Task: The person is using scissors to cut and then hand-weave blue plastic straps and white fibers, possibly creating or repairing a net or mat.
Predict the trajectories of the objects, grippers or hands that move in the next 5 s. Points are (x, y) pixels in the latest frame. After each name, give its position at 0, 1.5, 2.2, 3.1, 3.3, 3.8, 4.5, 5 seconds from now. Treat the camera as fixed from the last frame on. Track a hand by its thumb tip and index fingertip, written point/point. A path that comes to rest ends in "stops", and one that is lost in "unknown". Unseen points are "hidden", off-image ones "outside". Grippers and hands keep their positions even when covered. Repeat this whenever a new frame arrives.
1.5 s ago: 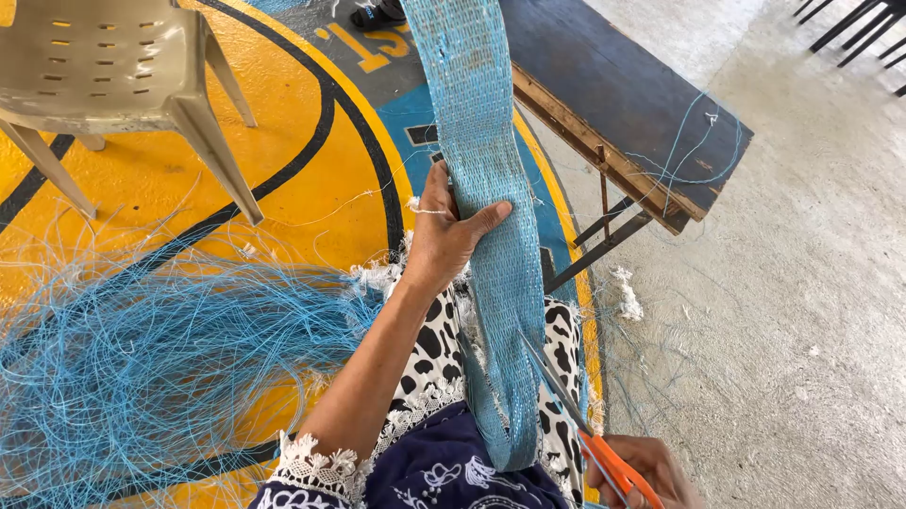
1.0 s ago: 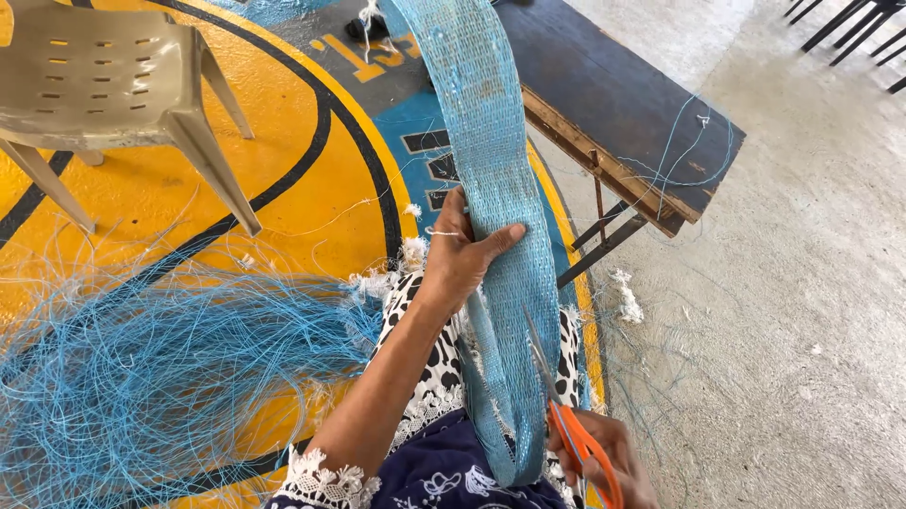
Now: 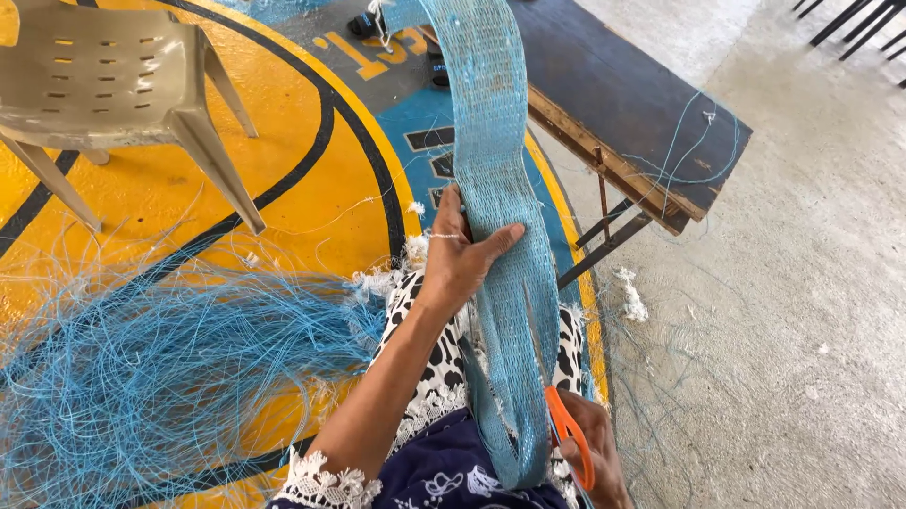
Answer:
orange-handled scissors: (551, 392) (539, 342) (582, 213) (519, 303) (533, 325) (561, 381) (570, 391) (572, 394)
blue woven plastic strap: (504, 226) (491, 171) (566, 37) (498, 169) (497, 198) (521, 207) (513, 245) (520, 242)
left hand: (515, 228)/(489, 188) (495, 160)/(491, 151) (597, 65)/(595, 54) (517, 184)/(518, 186) (507, 197)/(506, 199) (534, 218)/(529, 220) (521, 251)/(519, 249) (524, 248)/(520, 252)
right hand: (565, 435)/(557, 434) (545, 387)/(540, 379) (553, 241)/(585, 221) (511, 315)/(527, 300) (526, 345)/(545, 324) (568, 417)/(561, 413) (583, 429)/(573, 431) (580, 430)/(579, 440)

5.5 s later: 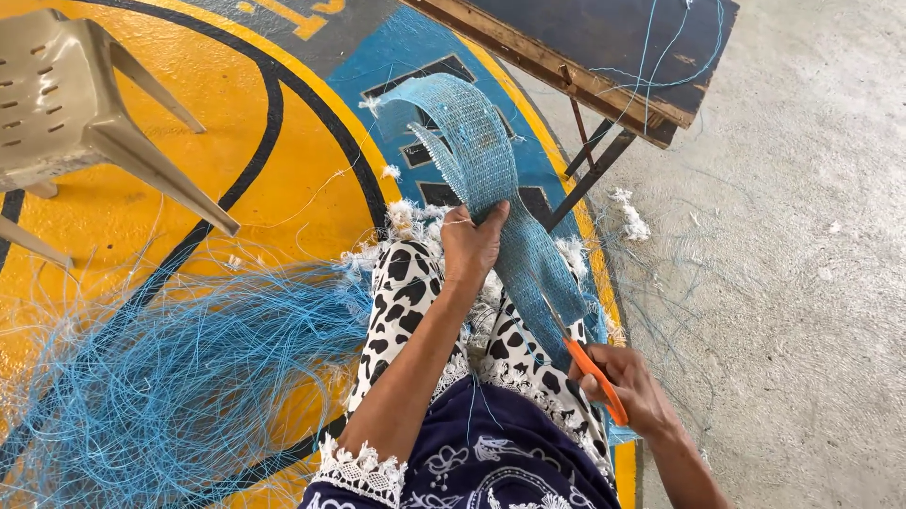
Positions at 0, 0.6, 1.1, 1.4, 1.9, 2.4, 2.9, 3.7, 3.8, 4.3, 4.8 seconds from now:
orange-handled scissors: (572, 346) (583, 348) (590, 364) (582, 364) (583, 365) (590, 369) (592, 366) stops
blue woven plastic strap: (495, 198) (506, 203) (506, 223) (500, 229) (501, 226) (507, 230) (508, 231) (516, 239) (524, 249) (508, 229) (523, 237)
left hand: (506, 203)/(498, 219) (519, 214)/(516, 216) (525, 249)/(513, 235) (519, 254)/(507, 243) (521, 248)/(508, 229) (522, 254)/(522, 248) (521, 257)/(525, 260) (518, 262)/(529, 262) (524, 268)/(534, 272) (510, 253)/(502, 289) (528, 262)/(507, 294)
right hand: (587, 382)/(583, 385) (613, 382)/(585, 385) (620, 400)/(595, 406) (600, 407)/(594, 408) (605, 416)/(595, 405) (604, 411)/(599, 406) (600, 408)/(601, 406) (605, 400)/(604, 398) (614, 404)/(598, 395) (609, 400)/(597, 391) (624, 412)/(602, 393)

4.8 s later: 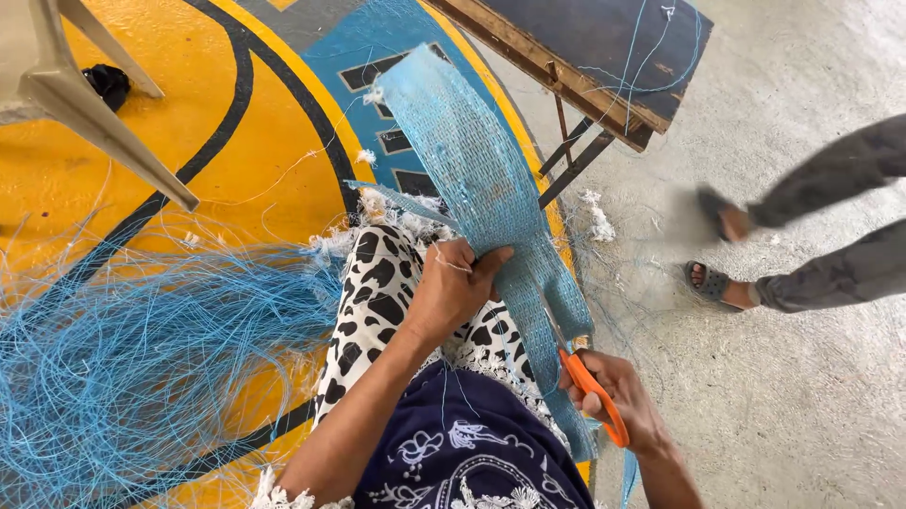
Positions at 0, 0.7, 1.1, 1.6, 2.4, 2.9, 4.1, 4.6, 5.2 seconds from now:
blue woven plastic strap: (505, 229) (513, 235) (515, 237) (511, 240) (515, 235) (531, 245) (524, 257) (511, 260) (509, 264)
left hand: (509, 254)/(486, 285) (515, 265)/(506, 281) (521, 267)/(509, 293) (517, 271)/(510, 295) (515, 265)/(509, 284) (520, 256)/(520, 276) (523, 277)/(507, 320) (484, 234)/(483, 235) (484, 239)/(480, 244)
right hand: (594, 404)/(569, 388) (591, 394)/(582, 391) (583, 394)/(579, 389) (581, 406)/(575, 398) (591, 378)/(583, 378) (586, 377)/(576, 371) (592, 387)/(574, 383) (596, 394)/(565, 382) (601, 398)/(563, 385)

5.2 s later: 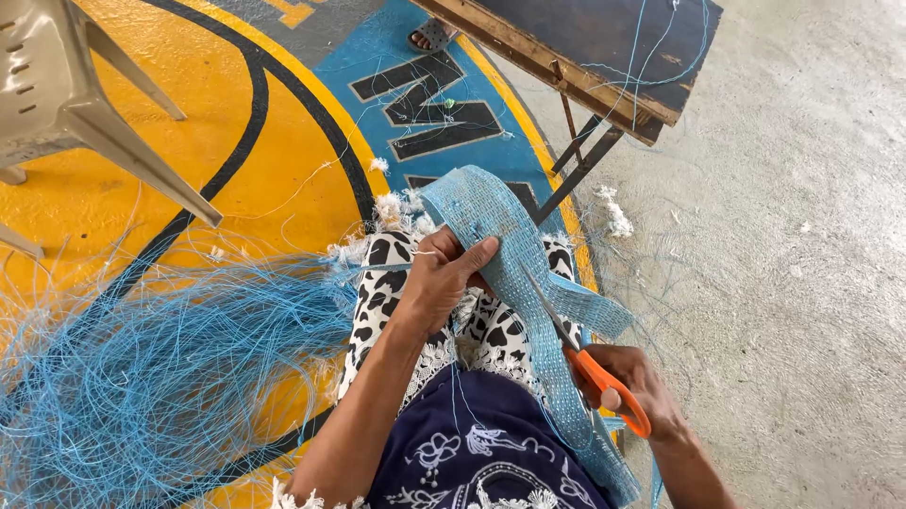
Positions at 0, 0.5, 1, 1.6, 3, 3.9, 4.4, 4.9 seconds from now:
orange-handled scissors: (580, 355) (576, 355) (577, 353) (581, 349) (590, 345) (593, 348) (600, 356) (605, 353)
blue woven plastic strap: (518, 266) (513, 267) (518, 267) (531, 264) (553, 271) (564, 276) (569, 273) (574, 281)
left hand: (492, 241)/(488, 247) (491, 246)/(491, 248) (500, 253)/(499, 253) (515, 254)/(513, 259) (538, 272)/(537, 268) (537, 261)/(537, 257) (550, 267)/(533, 287) (553, 273)/(543, 276)
right hand: (618, 397)/(581, 384) (603, 398)/(576, 384) (605, 395)/(575, 378) (606, 388)/(588, 384) (614, 390)/(605, 388) (617, 393)/(610, 392) (621, 403)/(623, 403) (629, 402)/(612, 396)

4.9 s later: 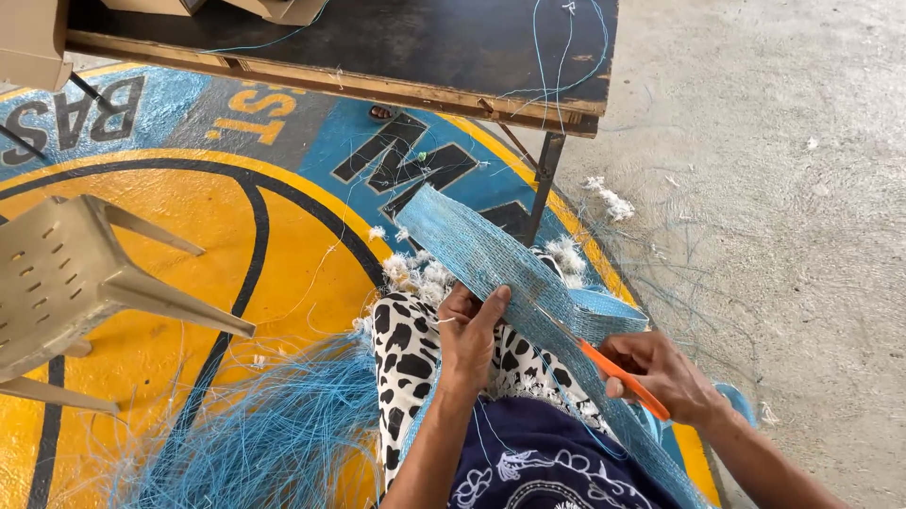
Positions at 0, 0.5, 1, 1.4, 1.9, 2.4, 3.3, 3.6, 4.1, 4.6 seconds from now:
blue woven plastic strap: (527, 293) (535, 295) (527, 302) (531, 302) (533, 300) (522, 291) (508, 288) (507, 296) stops
left hand: (504, 293)/(498, 297) (512, 300)/(513, 289) (492, 292)/(482, 286) (507, 301)/(499, 292) (516, 302)/(507, 286) (498, 303)/(490, 307) (505, 304)/(486, 268) (509, 316)/(489, 276) (515, 322)/(490, 279) (512, 318)/(493, 284)
right hand: (615, 391)/(614, 386) (608, 384)/(608, 384) (603, 392)/(610, 390) (608, 393)/(614, 392) (611, 385)/(607, 382) (608, 395)/(617, 394) (607, 384)/(602, 376) (597, 396)/(587, 383) (602, 393)/(594, 385) (592, 394)/(602, 389)

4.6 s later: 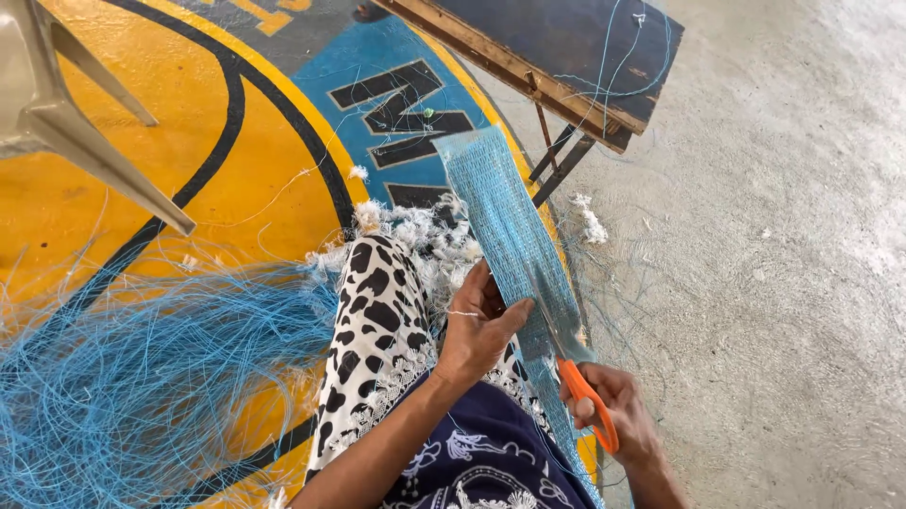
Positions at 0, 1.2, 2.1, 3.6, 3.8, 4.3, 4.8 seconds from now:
orange-handled scissors: (565, 365) (575, 360) (575, 362) (597, 355) (596, 355) (596, 361) (588, 365)
blue woven plastic strap: (535, 283) (543, 269) (545, 276) (564, 278) (565, 289) (567, 290) (565, 302)
left hand: (530, 303)/(522, 264) (531, 285)/(519, 255) (510, 270)/(500, 277) (549, 287)/(524, 303) (546, 289)/(541, 287) (526, 257)/(531, 247) (520, 277)/(518, 278)
right hand: (573, 398)/(568, 397) (588, 401)/(575, 394) (586, 395)/(578, 393) (627, 407)/(601, 388) (616, 406)/(605, 396) (622, 409)/(601, 399) (606, 411)/(600, 409)

